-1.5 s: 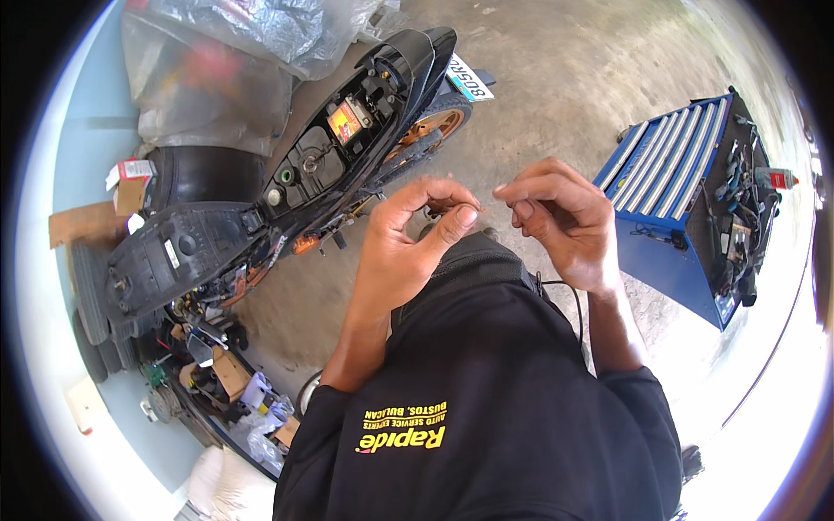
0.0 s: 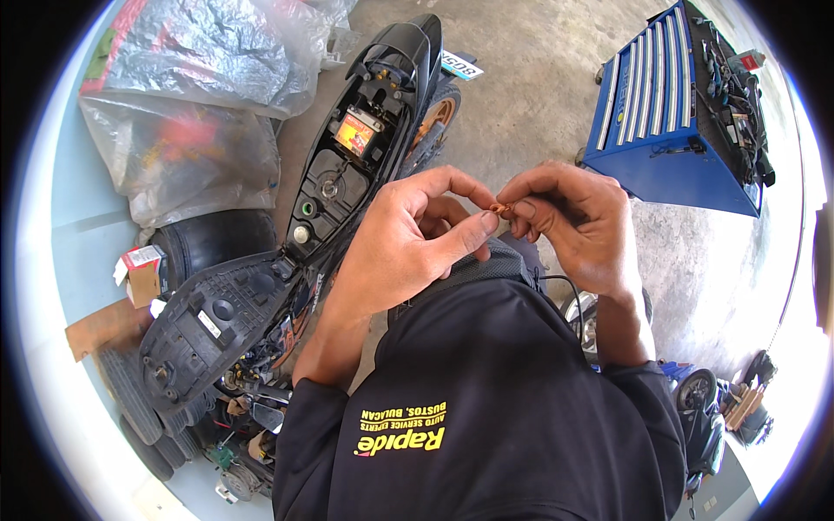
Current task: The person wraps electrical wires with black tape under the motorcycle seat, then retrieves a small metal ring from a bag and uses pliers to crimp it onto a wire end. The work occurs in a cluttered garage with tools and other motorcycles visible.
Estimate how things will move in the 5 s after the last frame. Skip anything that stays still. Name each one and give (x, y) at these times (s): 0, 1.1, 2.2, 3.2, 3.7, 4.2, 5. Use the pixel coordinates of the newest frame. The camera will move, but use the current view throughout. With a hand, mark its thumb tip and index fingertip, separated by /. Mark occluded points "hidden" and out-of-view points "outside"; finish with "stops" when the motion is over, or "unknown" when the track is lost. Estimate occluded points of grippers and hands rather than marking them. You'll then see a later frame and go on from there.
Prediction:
needle-nose pliers with blue-grey handles: hidden hidden (715, 121) (733, 97) (740, 103) (747, 111) (748, 112)
small copper ring terminal: (502, 211) (508, 226) (679, 128) (713, 108) (716, 108) stops
short red and yellow electrical wire lead: (446, 267) (451, 283) (669, 178) (710, 146) (713, 120) stops
left hand: (495, 223)/(489, 213) (505, 236)/(496, 229) (674, 128)/(664, 129) (714, 111)/(704, 111) (719, 113)/(710, 111) stops
right hand: (515, 202)/(504, 196) (524, 229)/(514, 220) (710, 126)/(716, 124) (718, 105)/(705, 78) (719, 110)/(719, 105) (722, 113)/(726, 108) (724, 116)/(726, 112)

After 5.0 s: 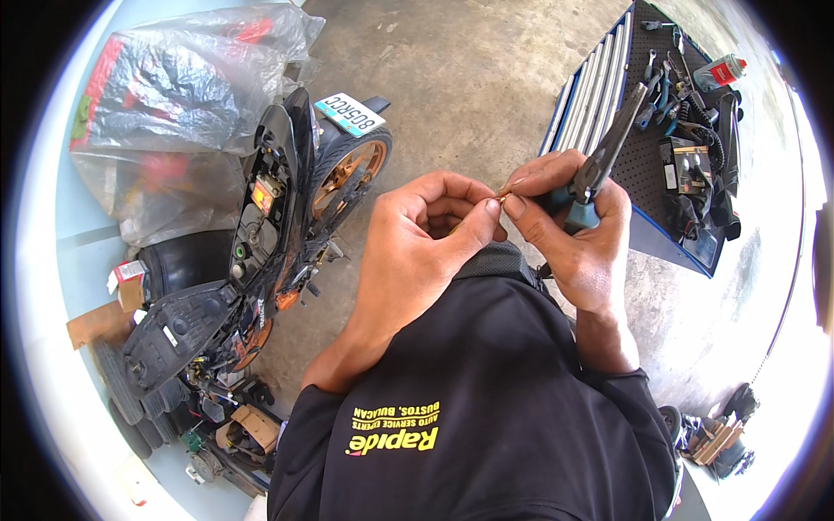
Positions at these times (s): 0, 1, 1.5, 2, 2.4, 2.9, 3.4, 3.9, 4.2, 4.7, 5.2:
needle-nose pliers with blue-grey handles: (590, 177) (582, 194) (535, 207) (528, 196) (527, 198) (529, 201) (533, 208) stops
small copper ring terminal: (503, 197) (465, 176) (458, 181) (448, 189) (448, 191) (454, 192) (468, 188) (482, 194) (483, 192) (474, 170) (467, 165)
short red and yellow electrical wire lead: (486, 219) (445, 238) (438, 245) (430, 252) (428, 253) (432, 255) (435, 256) (419, 233) (424, 227) (418, 217) (452, 229)
left hand: (499, 206)/(495, 201) (456, 186)/(454, 180) (449, 187)/(451, 185) (438, 197)/(440, 194) (437, 199)/(439, 194) (444, 199)/(443, 194) (447, 201)/(446, 196) (460, 208)/(453, 204) (463, 203)/(454, 201) (455, 178)/(448, 176) (454, 173)/(447, 171)
right hand: (512, 200)/(518, 193) (572, 215)/(584, 213) (526, 218)/(536, 208) (515, 218)/(536, 206) (512, 221)/(535, 205) (516, 220)/(540, 205) (518, 227)/(548, 209) (514, 221)/(536, 198) (517, 215)/(537, 204) (550, 227)/(544, 174) (552, 231)/(550, 165)

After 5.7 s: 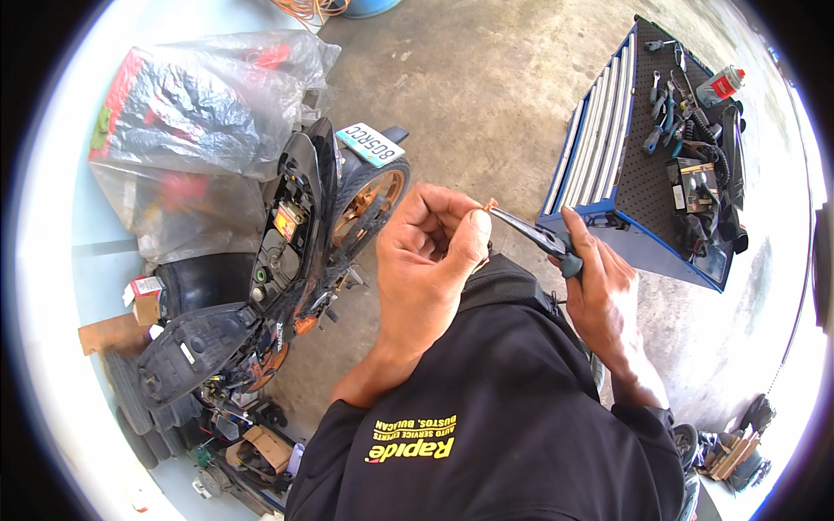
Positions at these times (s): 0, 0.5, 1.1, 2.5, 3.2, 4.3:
needle-nose pliers with blue-grey handles: (551, 242) (547, 248) (541, 250) (547, 230) (533, 249) (527, 249)
small copper ring terminal: (491, 204) (488, 209) (488, 225) (480, 185) (469, 203) (466, 214)
short red and yellow electrical wire lead: (482, 262) (443, 250) (451, 260) (483, 237) (447, 253) (444, 253)
left hand: (482, 215)/(475, 212) (478, 219)/(469, 216) (486, 234)/(473, 230) (475, 198)/(466, 193) (472, 216)/(456, 208) (469, 224)/(450, 213)
right hand: (570, 266)/(569, 203) (563, 275)/(562, 230) (533, 257)/(561, 251) (575, 266)/(577, 219) (564, 287)/(571, 245) (543, 277)/(562, 249)

